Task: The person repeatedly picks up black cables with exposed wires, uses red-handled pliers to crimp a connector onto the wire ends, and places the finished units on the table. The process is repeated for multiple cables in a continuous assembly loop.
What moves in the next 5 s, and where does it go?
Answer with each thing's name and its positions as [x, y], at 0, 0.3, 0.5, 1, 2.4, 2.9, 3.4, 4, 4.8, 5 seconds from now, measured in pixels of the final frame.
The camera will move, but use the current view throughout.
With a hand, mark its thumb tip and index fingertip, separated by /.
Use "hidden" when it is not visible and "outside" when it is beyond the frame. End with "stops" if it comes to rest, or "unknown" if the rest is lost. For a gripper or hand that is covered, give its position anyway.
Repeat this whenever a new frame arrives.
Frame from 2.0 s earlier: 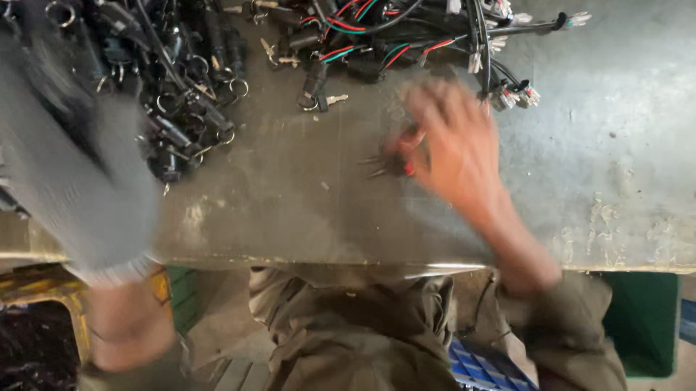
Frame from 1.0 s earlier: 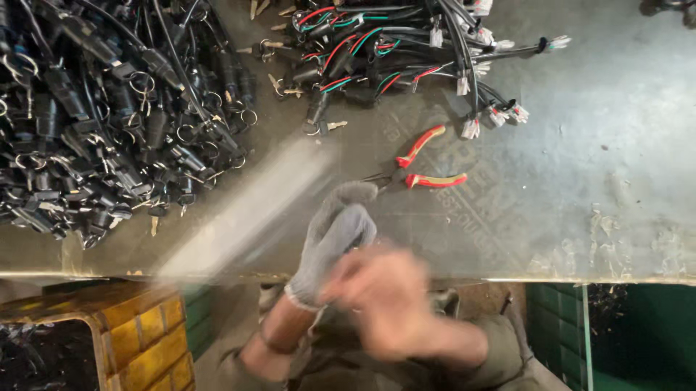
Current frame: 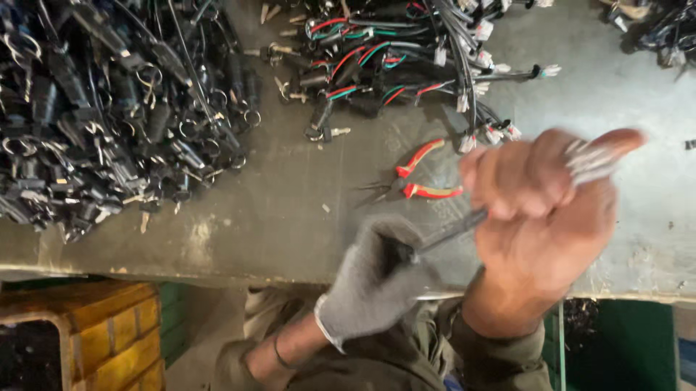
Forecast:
red-handled pliers: [411, 180] [411, 180] [411, 180] [411, 180] [411, 180] [411, 180] [411, 180] [448, 199] [403, 228] [404, 230]
black key switch with cable: [451, 231] [422, 212] [345, 188] [298, 220] [312, 177] [305, 211] [359, 139] [407, 161] [405, 175] [402, 176]
left hand: [427, 268]/[415, 233] [375, 255]/[386, 250] [344, 225]/[359, 216] [370, 240]/[354, 208] [376, 254]/[386, 228] [379, 282]/[385, 258] [380, 220]/[381, 186] [362, 226]/[382, 216] [385, 255]/[368, 195] [386, 252]/[366, 201]
right hand: [601, 154]/[553, 206] [575, 85]/[542, 95] [390, 211]/[375, 191] [387, 233]/[384, 209] [372, 236]/[376, 247] [393, 268]/[366, 250] [399, 205]/[391, 190] [406, 220]/[415, 206] [389, 239]/[398, 219] [395, 242]/[400, 221]

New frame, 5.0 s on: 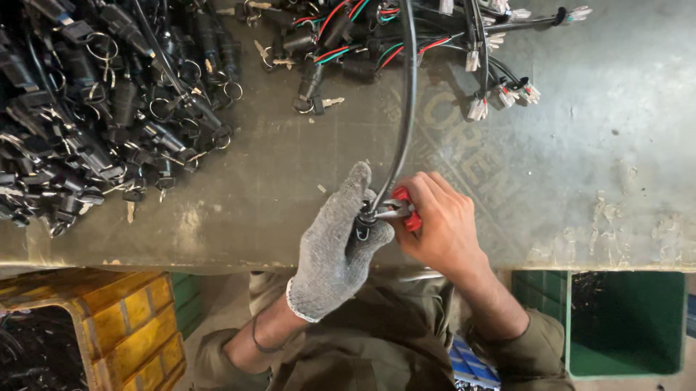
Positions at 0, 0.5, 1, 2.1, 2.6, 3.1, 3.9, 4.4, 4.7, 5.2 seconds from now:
red-handled pliers: [405, 210] [418, 221] [402, 220] [414, 154] stops
black key switch with cable: [402, 147] [413, 153] [420, 144] hidden hidden hidden hidden hidden hidden hidden
black key switch with cable: hidden hidden hidden hidden [438, 152] [380, 188] [337, 196] [463, 252] [366, 210] [310, 191]
left hand: [387, 231]/[363, 177] [378, 231]/[371, 186] [376, 226]/[369, 176] [170, 100]/[83, 26] [412, 193]/[404, 127] [366, 243]/[362, 229] [337, 208]/[346, 187] [442, 274]/[450, 261] [392, 223]/[390, 202] [353, 197]/[354, 176]
right hand: [397, 217]/[402, 196] [405, 225]/[424, 213] [388, 224]/[400, 207] [439, 68]/[443, 32] [451, 130]/[429, 115] [410, 178]/[400, 156] [360, 231]/[353, 221] [610, 202]/[599, 206] [659, 86]/[606, 76] [384, 205]/[380, 176]

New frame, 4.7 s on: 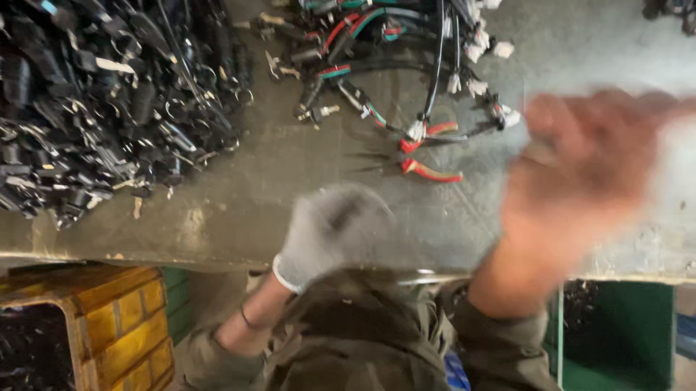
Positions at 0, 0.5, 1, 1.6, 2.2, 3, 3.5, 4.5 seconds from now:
red-handled pliers: [414, 157] [414, 157] [414, 157] [414, 157] [414, 157] [414, 205] [395, 205] [387, 223]
black key switch with cable: [364, 212] [312, 193] [298, 212] [310, 182] [326, 152] [390, 158] [410, 166] [420, 165]
left hand: [388, 224]/[388, 205] [352, 199]/[355, 180] [379, 221]/[377, 194] [383, 231]/[390, 211] [363, 220]/[372, 208] [346, 228]/[370, 206] [369, 246]/[373, 183] [362, 226]/[354, 173]
right hand: [626, 104]/[581, 93] [382, 210]/[378, 183] [386, 217]/[385, 193] [391, 218]/[382, 214] [371, 221]/[364, 197] [394, 213]/[395, 216] [366, 209]/[397, 199] [377, 230]/[381, 203]

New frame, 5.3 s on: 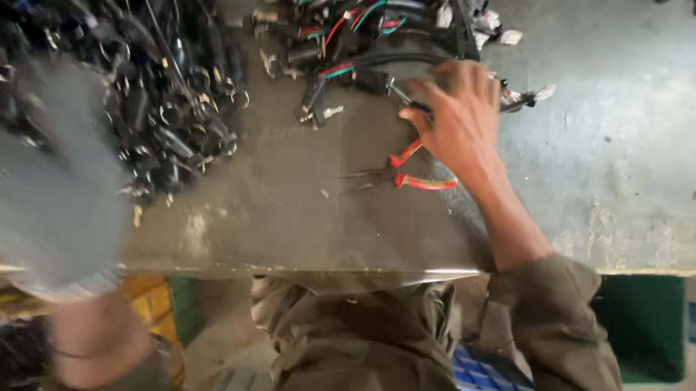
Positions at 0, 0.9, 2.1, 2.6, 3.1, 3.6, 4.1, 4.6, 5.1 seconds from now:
red-handled pliers: [406, 171] [406, 171] [406, 171] [406, 171] [406, 171] [406, 171] [406, 171] [409, 168] [396, 201]
black key switch with cable: [422, 108] [363, 170] [409, 142] [310, 180] [322, 156] [307, 191] [314, 151] [341, 101] [418, 121]
right hand: [412, 112]/[421, 86] [386, 216]/[377, 217] [562, 109]/[538, 78] [395, 202]/[387, 177] [388, 204]/[378, 181] [382, 216]/[373, 218] [387, 204]/[378, 193] [401, 187]/[415, 150] [383, 201]/[394, 187]

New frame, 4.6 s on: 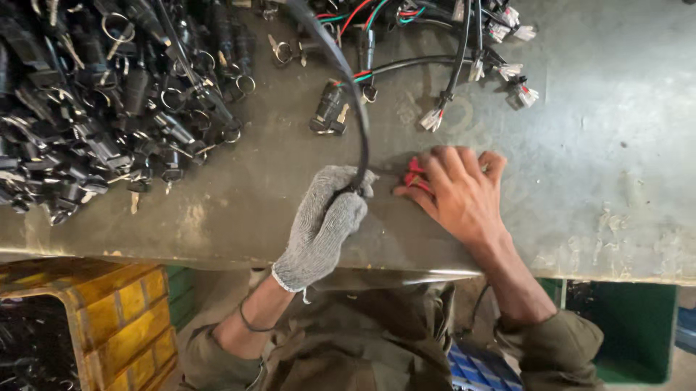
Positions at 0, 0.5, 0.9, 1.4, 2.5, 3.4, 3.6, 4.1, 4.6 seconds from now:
red-handled pliers: [416, 174] [402, 211] [403, 210] [401, 212] [411, 165] stops
black key switch with cable: [360, 119] [432, 152] [406, 157] [427, 137] hidden hidden hidden hidden hidden
black key switch with cable: [383, 67] [383, 67] [383, 67] [383, 67] [389, 70] [413, 245] [361, 215] [485, 281] [313, 174]
left hand: [353, 198]/[365, 179] [366, 229]/[375, 190] [384, 250]/[369, 182] [361, 215]/[356, 177] unknown
right hand: [406, 191]/[423, 154] [388, 207]/[401, 194] [393, 219]/[397, 193] [394, 218]/[407, 202] [396, 88]/[401, 51] [376, 265]/[375, 244] [355, 244]/[359, 224] [616, 241]/[598, 191] [366, 212]/[378, 181]

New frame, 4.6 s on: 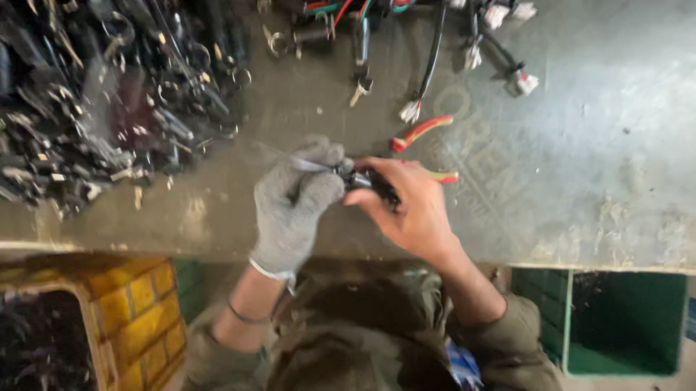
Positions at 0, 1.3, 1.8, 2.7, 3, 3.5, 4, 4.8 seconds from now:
red-handled pliers: [408, 154] [408, 154] [408, 154] [407, 161] [459, 185] [407, 199] [402, 204] [400, 210]
black key switch with cable: [310, 165] [308, 161] [305, 173] [320, 107] [374, 124] [425, 156] [412, 139] [432, 143]
left hand: [335, 181]/[332, 153] [372, 199]/[362, 159] [381, 230]/[389, 197] [316, 169]/[335, 152] [341, 187]/[367, 174] [375, 237]/[373, 169] [378, 224]/[359, 170] [376, 222]/[364, 162]
right hand: [365, 203]/[377, 172] [386, 203]/[389, 178] [385, 217]/[370, 205] [398, 179]/[421, 137] [427, 206]/[419, 176] [386, 198]/[402, 182] [387, 203]/[400, 187] [390, 211]/[397, 190]

